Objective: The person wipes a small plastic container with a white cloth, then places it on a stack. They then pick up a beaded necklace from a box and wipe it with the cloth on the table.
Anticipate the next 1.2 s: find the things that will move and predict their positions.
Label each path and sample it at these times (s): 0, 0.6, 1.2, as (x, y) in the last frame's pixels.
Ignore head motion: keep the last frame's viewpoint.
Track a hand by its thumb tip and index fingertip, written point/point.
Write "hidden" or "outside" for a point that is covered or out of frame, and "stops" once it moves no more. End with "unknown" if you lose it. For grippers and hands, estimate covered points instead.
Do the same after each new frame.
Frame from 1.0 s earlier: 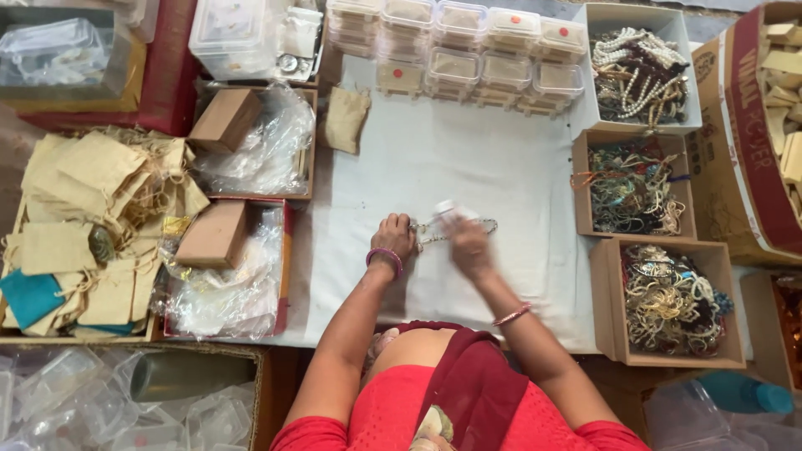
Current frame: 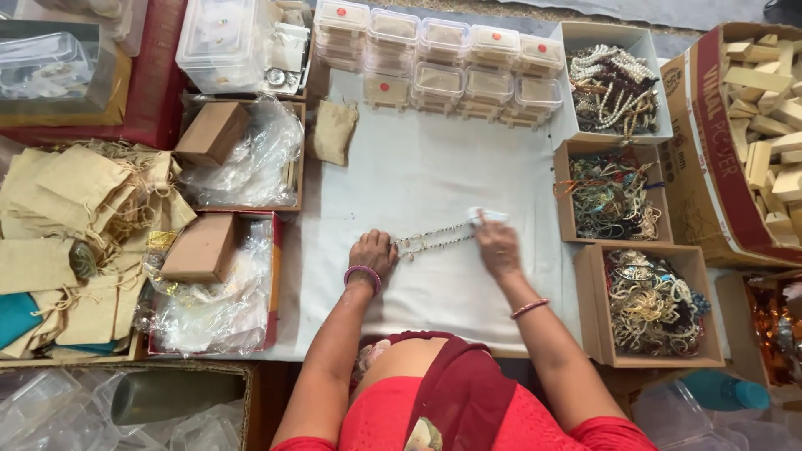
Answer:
white cloth: (486, 218) (449, 237) (430, 227)
right hand: (483, 232)/(475, 222) (451, 250)/(437, 242) (427, 246)/(416, 235)

